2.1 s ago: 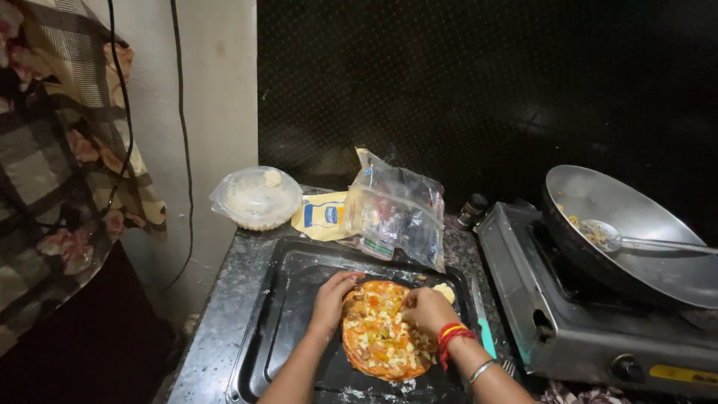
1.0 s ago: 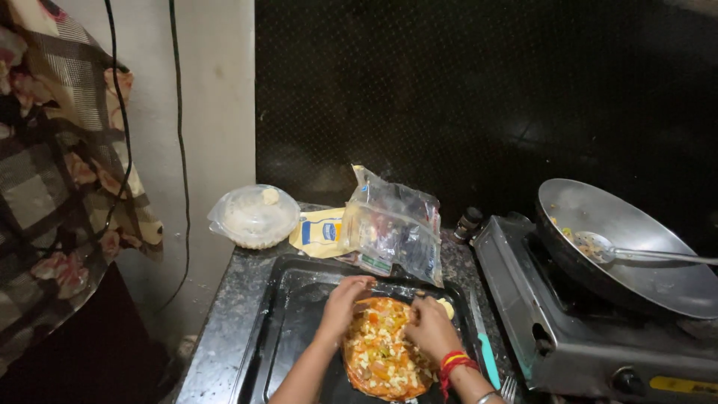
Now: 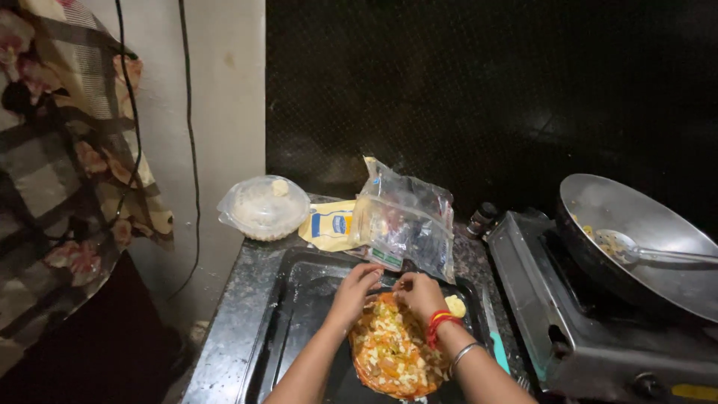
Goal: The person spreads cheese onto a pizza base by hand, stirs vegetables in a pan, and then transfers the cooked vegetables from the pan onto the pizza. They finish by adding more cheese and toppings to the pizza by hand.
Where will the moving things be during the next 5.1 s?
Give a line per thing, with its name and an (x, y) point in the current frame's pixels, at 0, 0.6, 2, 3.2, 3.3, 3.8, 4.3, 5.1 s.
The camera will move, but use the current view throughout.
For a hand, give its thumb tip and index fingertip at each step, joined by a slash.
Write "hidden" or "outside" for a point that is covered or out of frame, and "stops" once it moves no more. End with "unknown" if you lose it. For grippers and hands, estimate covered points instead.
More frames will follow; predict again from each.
long steel slotted skimmer: (660, 256) (660, 256) (660, 256) (703, 204) (702, 200) (647, 205) (623, 171) (648, 149)
left hand: (376, 274)/(380, 270) (397, 289)/(400, 282) (554, 214)/(553, 216) (661, 225)/(647, 202) (664, 228)/(654, 216) (644, 186)/(637, 179) (601, 140)/(597, 131) (629, 125)/(624, 114)
right hand: (398, 294)/(398, 289) (424, 333)/(420, 328) (619, 258)/(614, 246) (674, 223)/(675, 212) (676, 219)/(683, 204) (679, 221)/(678, 204) (652, 273)/(656, 265) (665, 223)/(631, 250)

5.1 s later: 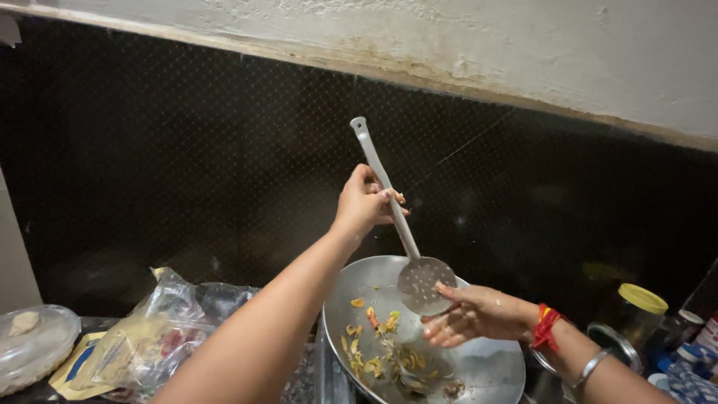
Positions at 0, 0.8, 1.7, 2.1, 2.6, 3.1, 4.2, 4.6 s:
long steel slotted skimmer: (396, 213) (367, 205) (360, 221) (358, 230) (339, 219) (338, 213) (356, 226) (360, 232)
small steel spoon: (405, 375) (405, 375) (420, 323) (428, 335) (409, 265) (379, 316) (446, 349) (444, 344)
left hand: (386, 189)/(383, 179) (361, 181)/(355, 173) (360, 200)/(354, 192) (357, 211)/(353, 202) (334, 204)/(330, 197) (335, 203)/(329, 194) (353, 211)/(349, 201) (359, 216)/(354, 207)
right hand: (443, 285)/(429, 316) (436, 335)/(430, 330) (431, 296)/(429, 305) (442, 307)/(443, 307) (443, 275)/(437, 271) (425, 322)/(410, 319) (491, 339)/(477, 340) (505, 338)/(493, 337)

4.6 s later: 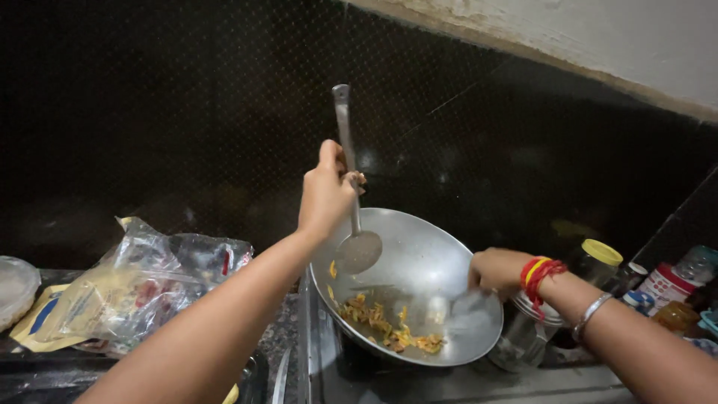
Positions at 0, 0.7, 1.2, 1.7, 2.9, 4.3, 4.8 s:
long steel slotted skimmer: (352, 189) (349, 186) (352, 193) (348, 180) (341, 272) (218, 287) (218, 287)
small steel spoon: (448, 304) (416, 312) stops
handful of cooked vegetables: (379, 323) (379, 323) (379, 323) (379, 323) (374, 294) outside outside
left hand: (351, 172)/(345, 162) (346, 169)/(339, 163) (350, 176)/(343, 167) (343, 167)/(337, 158) (318, 218)/(314, 225) (89, 388)/(120, 377) outside/(107, 394)
right hand: (488, 296)/(476, 294) (396, 295)/(383, 279) (424, 333)/(418, 323) (337, 304)/(332, 296) (388, 286)/(384, 287) (161, 403)/(166, 394) outside

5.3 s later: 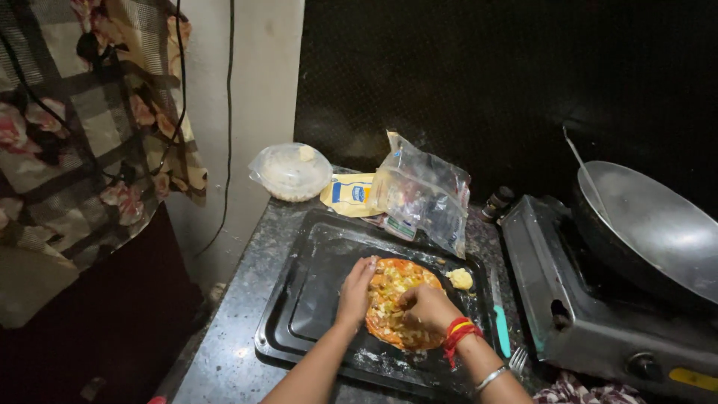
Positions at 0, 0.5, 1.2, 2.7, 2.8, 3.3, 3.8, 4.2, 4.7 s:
left hand: (371, 265)/(377, 261) (380, 275)/(378, 265) (376, 275)/(373, 270) (379, 283)/(383, 278) (382, 288)/(392, 276) (384, 287)/(386, 278) (389, 290)/(380, 280) (400, 304)/(400, 292) (395, 285)/(400, 282)
right hand: (407, 320)/(403, 305) (430, 330)/(425, 322) (428, 288)/(424, 281) (428, 298)/(425, 282) (422, 298)/(419, 282) (419, 296)/(414, 286) (446, 312)/(444, 305) (438, 305)/(437, 293) (441, 302)/(435, 294)

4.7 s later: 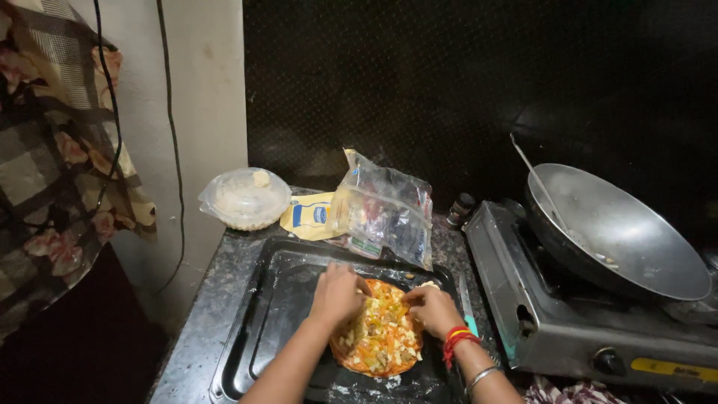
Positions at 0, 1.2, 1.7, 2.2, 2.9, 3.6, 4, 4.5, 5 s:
long steel slotted skimmer: (546, 198) (546, 198) (546, 198) (546, 198) (546, 198) (546, 198) (546, 198) (546, 198) (575, 214)
left hand: (363, 299)/(368, 295) (354, 276)/(354, 268) (347, 274)/(347, 269) (343, 289)/(342, 284) (346, 292)/(340, 288) (397, 271)/(405, 268) (414, 248)/(414, 244) (512, 211)/(523, 192) (603, 221)/(603, 211)
right hand: (412, 309)/(406, 302) (390, 339)/(385, 334) (427, 273)/(424, 269) (414, 270)/(408, 264) (386, 272)/(390, 281) (410, 301)/(407, 297) (427, 280)/(420, 273) (585, 214)/(574, 209) (624, 286)/(602, 279)

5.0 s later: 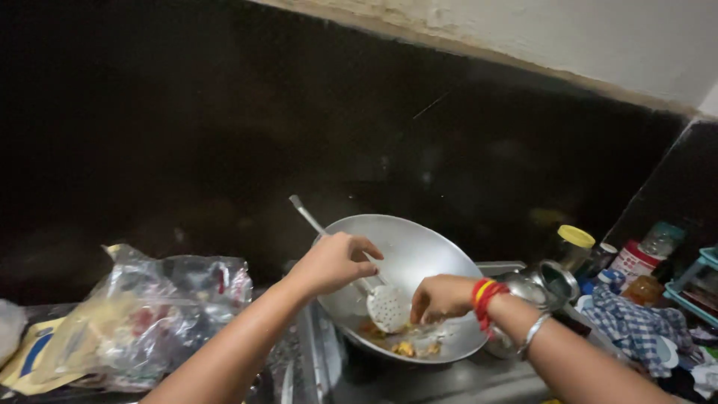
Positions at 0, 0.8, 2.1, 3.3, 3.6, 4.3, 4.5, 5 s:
long steel slotted skimmer: (351, 268) (352, 268) (341, 250) (354, 266) stops
small handful of cooked vegetable scraps: (404, 343) (404, 343) (439, 339) (177, 403) outside outside outside outside
left hand: (375, 271)/(378, 257) (351, 266)/(351, 255) (354, 262)/(341, 258) (186, 330)/(188, 339) (159, 392)/(171, 401) (128, 384)/(162, 378) (126, 387)/(161, 379) (135, 385)/(170, 380)
right hand: (429, 323)/(415, 317) (422, 322)/(415, 318) (428, 344)/(431, 337) (195, 371)/(186, 376) (188, 395)/(186, 385) (162, 400)/(168, 400) (170, 401)/(172, 388) (165, 402)/(169, 394)

